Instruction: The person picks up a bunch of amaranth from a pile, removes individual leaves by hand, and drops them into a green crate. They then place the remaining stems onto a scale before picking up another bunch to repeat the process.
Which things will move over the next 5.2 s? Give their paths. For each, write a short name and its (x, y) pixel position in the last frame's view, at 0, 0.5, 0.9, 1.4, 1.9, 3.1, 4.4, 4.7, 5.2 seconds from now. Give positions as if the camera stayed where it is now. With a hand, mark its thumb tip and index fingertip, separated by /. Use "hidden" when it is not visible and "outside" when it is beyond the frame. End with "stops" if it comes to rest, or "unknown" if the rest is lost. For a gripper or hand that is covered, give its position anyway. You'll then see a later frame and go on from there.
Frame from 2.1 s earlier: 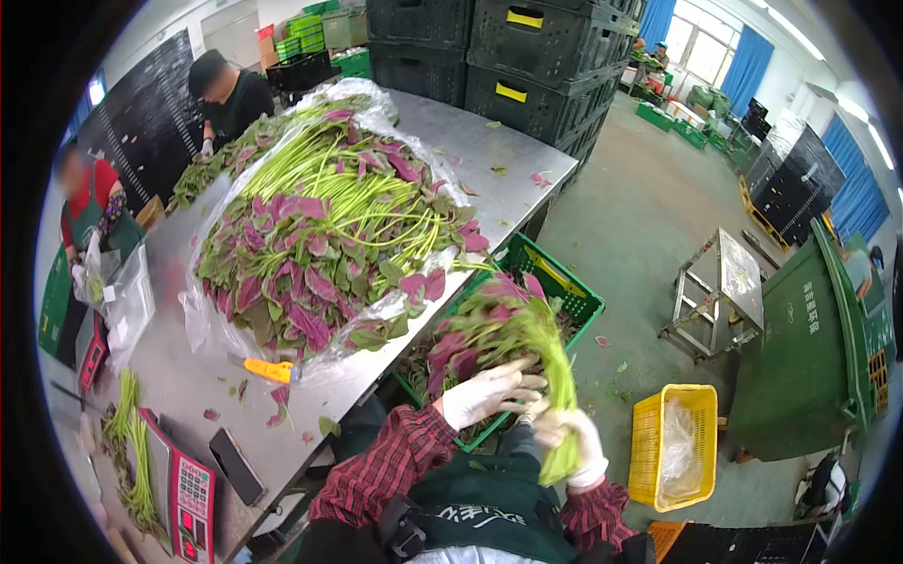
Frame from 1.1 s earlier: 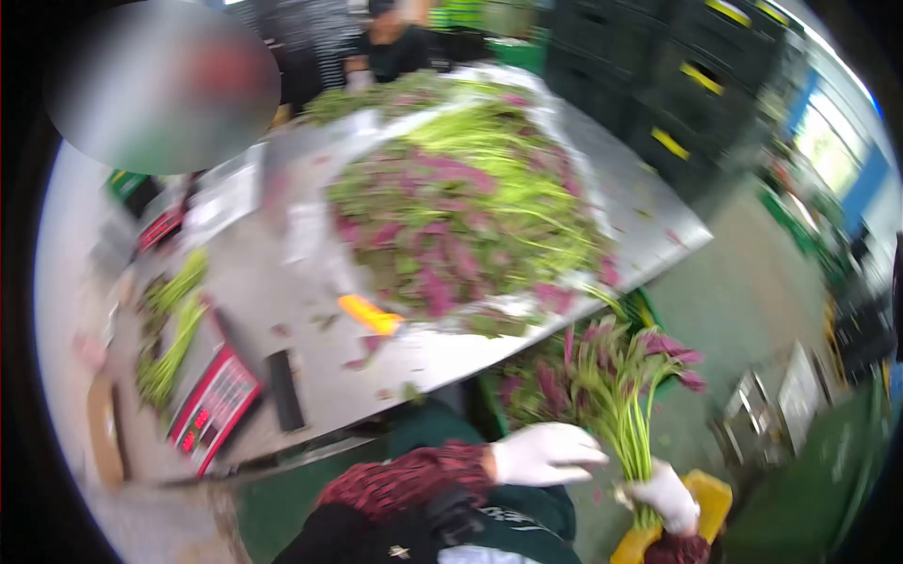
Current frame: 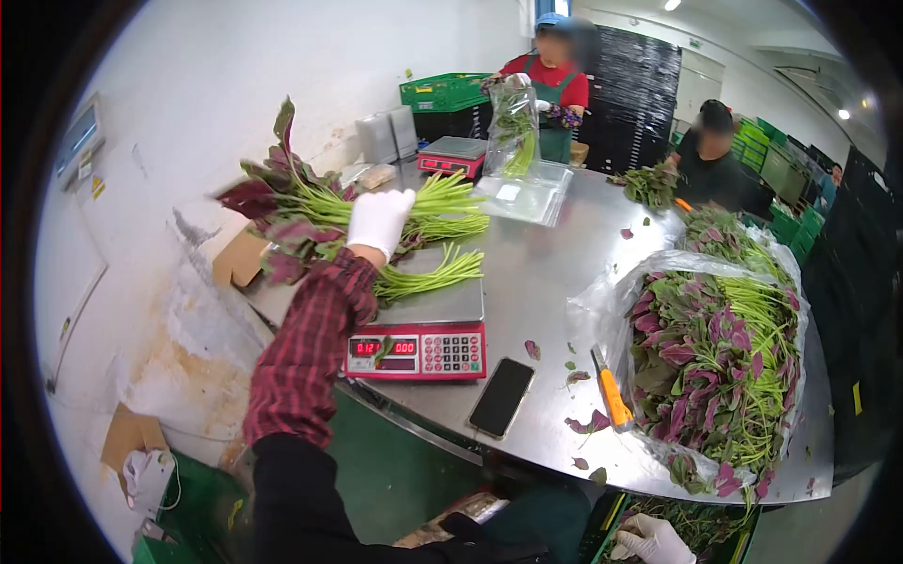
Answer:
large bunch of amaranth: (339, 211) (402, 266) stops
left hand: (400, 213)/(402, 202) (424, 267)/(431, 238) (371, 339)/(361, 339) (475, 451)/(493, 431) (623, 449)/(637, 447) (755, 416)/(755, 409) (718, 483)/(727, 465) (704, 464)/(705, 457) (716, 454)/(717, 447)
right hand: (622, 535)/(619, 536) (593, 517)/(586, 526) (582, 519)/(573, 528) (584, 516)/(575, 526) (608, 540)/(598, 550) (629, 560)/outside (705, 534)/(701, 532) (709, 532)/(703, 530) (713, 526)/(705, 525)

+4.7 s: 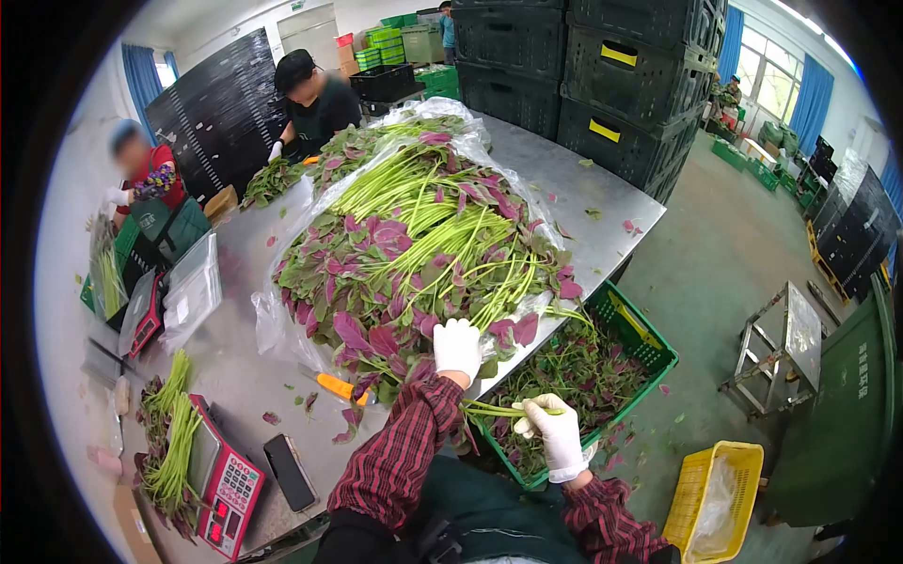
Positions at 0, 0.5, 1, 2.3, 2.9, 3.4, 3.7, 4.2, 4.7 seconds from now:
small bunch of amaranth: (487, 410) (484, 406) (481, 399) (439, 387) (448, 381) (605, 371) (495, 441) (390, 492) (384, 489)
left hand: (475, 344)/(470, 340) (472, 330)/(467, 323) (467, 323)/(460, 316) (368, 375)/(375, 364) (425, 389)/(432, 362) (468, 418)/(473, 396) (519, 446)/(523, 422) (364, 468)/(381, 464) (360, 465)/(372, 465)
right hand: (530, 403)/(523, 406) (528, 396)/(522, 400) (531, 376)/(526, 388) (506, 319)/(492, 337) (493, 340)/(484, 349) (621, 323)/(618, 335) (504, 417)/(507, 424) (345, 387)/(356, 378) (346, 388)/(339, 373)

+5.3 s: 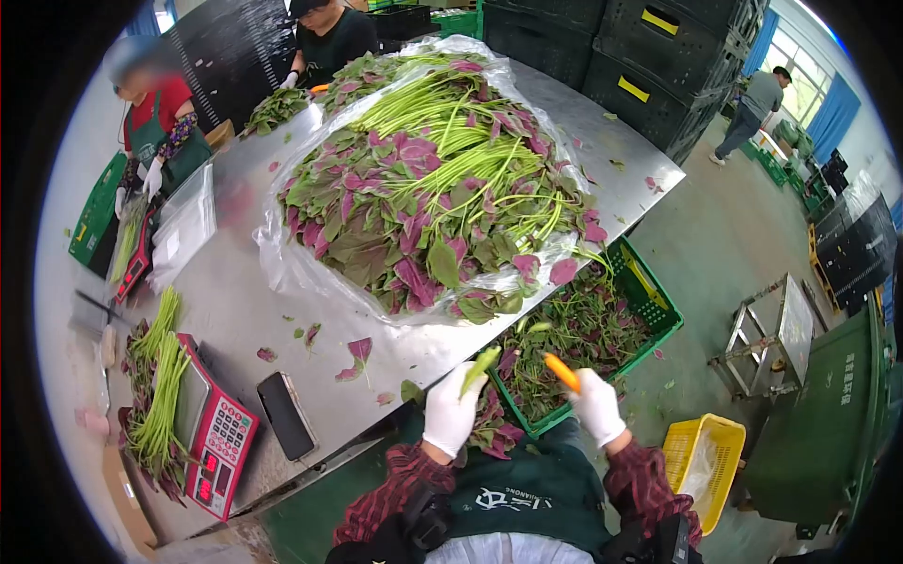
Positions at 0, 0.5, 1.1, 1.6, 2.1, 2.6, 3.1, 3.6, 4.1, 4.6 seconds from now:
small bunch of amaranth: (480, 409) (452, 415) (637, 347) (556, 384) (575, 349) (604, 358) (607, 342) (605, 387) (604, 377) (613, 370)
orange utility knife: (560, 371) (403, 312) (388, 318) stops
left hand: (483, 376)/(476, 369) (437, 389)/(439, 389) (578, 419)/(592, 398) (568, 384)/(591, 384) (584, 402)/(588, 395) (580, 404)/(578, 398) (572, 407)/(569, 390) (581, 419)/(583, 404) (569, 420)/(571, 405) (549, 411)/(546, 400)
right hand: (567, 390)/(576, 379) (431, 314)/(460, 291) (646, 412)/(638, 423) (566, 440)/(574, 446) (610, 394)/(612, 387) (638, 368)/(640, 362) (617, 363)/(623, 344) (596, 395)/(602, 393) (602, 377)/(604, 380) (675, 374)/(666, 374)

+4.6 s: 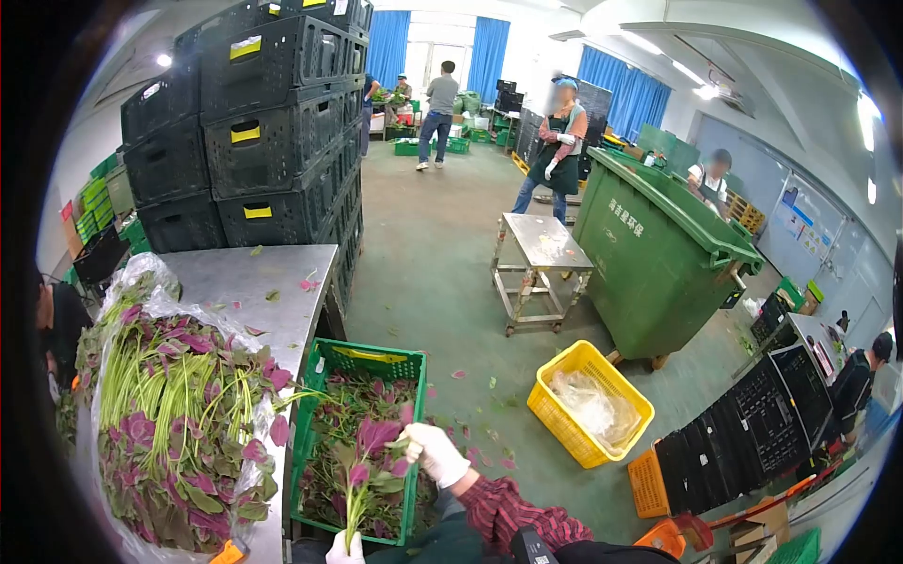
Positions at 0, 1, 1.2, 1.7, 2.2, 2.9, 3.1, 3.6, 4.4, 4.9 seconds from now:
small bunch of amaranth: (361, 472) (305, 490) (331, 480) (333, 517) (363, 517) (368, 495) (426, 358) (358, 427) (354, 496) (346, 500)
left hand: (356, 536)/(350, 529) (329, 508)/(340, 504) (345, 498)/(353, 487) (354, 525)/(363, 514) (365, 520)/(379, 506) (375, 524)/(389, 507) (390, 527)/(399, 513) (380, 525)/(389, 514) (345, 504)/(352, 503) (340, 509)/(350, 510)
right hand: (409, 429)/(402, 436) (364, 552)/(371, 562) (369, 539)/(377, 553) (382, 558)/(386, 561) (393, 552)/(392, 559) (407, 509)/(407, 515) (457, 435)/(440, 456) (439, 456)/(436, 483) (433, 513)/(435, 507) (435, 511)/(428, 503)

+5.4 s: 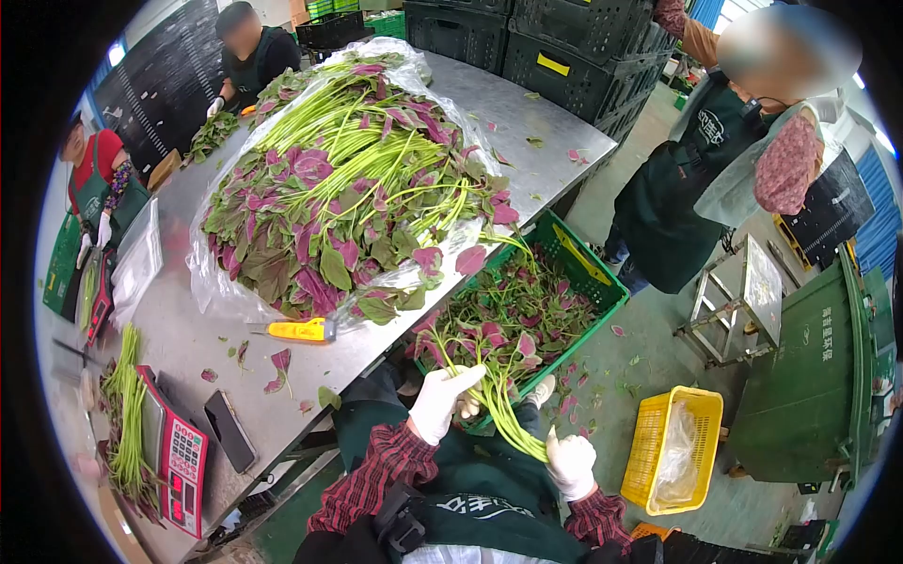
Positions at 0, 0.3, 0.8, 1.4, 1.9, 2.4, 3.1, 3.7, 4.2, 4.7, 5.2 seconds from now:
small bunch of amaranth: (487, 384) (484, 374) (467, 349) (491, 356) (498, 349) (468, 344) (406, 333) (390, 340) (417, 346) (168, 347) (101, 388)
left hand: (476, 373)/(479, 382) (476, 373)/(481, 375) (466, 366)/(475, 366) (477, 362)/(483, 363) (480, 340)/(488, 344) (463, 346)/(480, 346) (421, 361)/(435, 357) (409, 327)/(419, 324) (436, 366)/(446, 349) (140, 287)/(154, 272) (62, 349)/(67, 331)
right hand: (551, 443)/(551, 433) (547, 444)/(547, 435) (523, 451)/(518, 456) (554, 424)/(526, 432) (555, 435)/(528, 450) (560, 418)/(523, 428) (529, 385)/(506, 393) (448, 427)/(449, 417) (488, 395)/(496, 387) (571, 347)/(566, 328) (538, 350)/(542, 323)

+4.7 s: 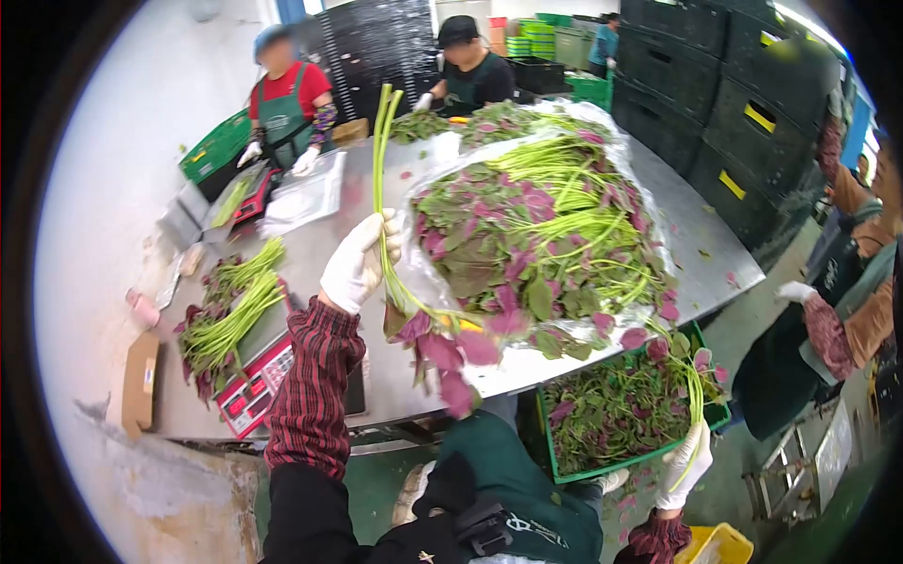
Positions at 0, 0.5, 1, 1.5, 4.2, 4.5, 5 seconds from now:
large bunch of amaranth: (223, 330) (223, 330) (223, 330) (223, 330) (215, 314) (149, 334) (150, 323)
small bunch of amaranth: (398, 282) (270, 268) (176, 317) (199, 334) (200, 309) (135, 329) (134, 323)
left hand: (377, 219)/(393, 215) (236, 209)/(250, 199) (202, 294)/(204, 289) (371, 373)/(372, 365) (210, 313)/(192, 280) (103, 334)/(106, 329) (93, 336)/(98, 328)
right hand: (698, 425)/(696, 412) (672, 421)/(679, 403) (620, 413)/(625, 398) (583, 424)/(586, 420) (563, 454)/(559, 452) (561, 453)/(556, 450) (581, 466)/(575, 462)

